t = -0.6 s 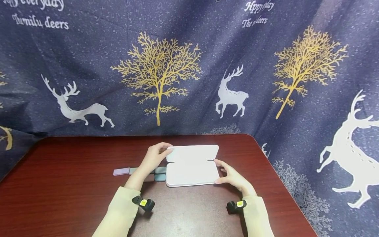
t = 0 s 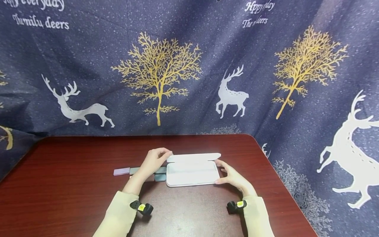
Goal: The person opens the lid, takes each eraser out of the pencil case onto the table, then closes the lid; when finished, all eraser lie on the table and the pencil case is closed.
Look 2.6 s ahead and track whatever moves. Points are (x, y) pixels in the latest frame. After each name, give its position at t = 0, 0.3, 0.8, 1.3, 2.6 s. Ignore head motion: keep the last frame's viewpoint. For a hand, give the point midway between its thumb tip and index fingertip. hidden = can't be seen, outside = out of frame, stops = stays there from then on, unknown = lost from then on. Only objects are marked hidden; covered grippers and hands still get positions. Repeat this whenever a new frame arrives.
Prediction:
left hand: (171, 154) (172, 161) (172, 167) (172, 169) (172, 173)

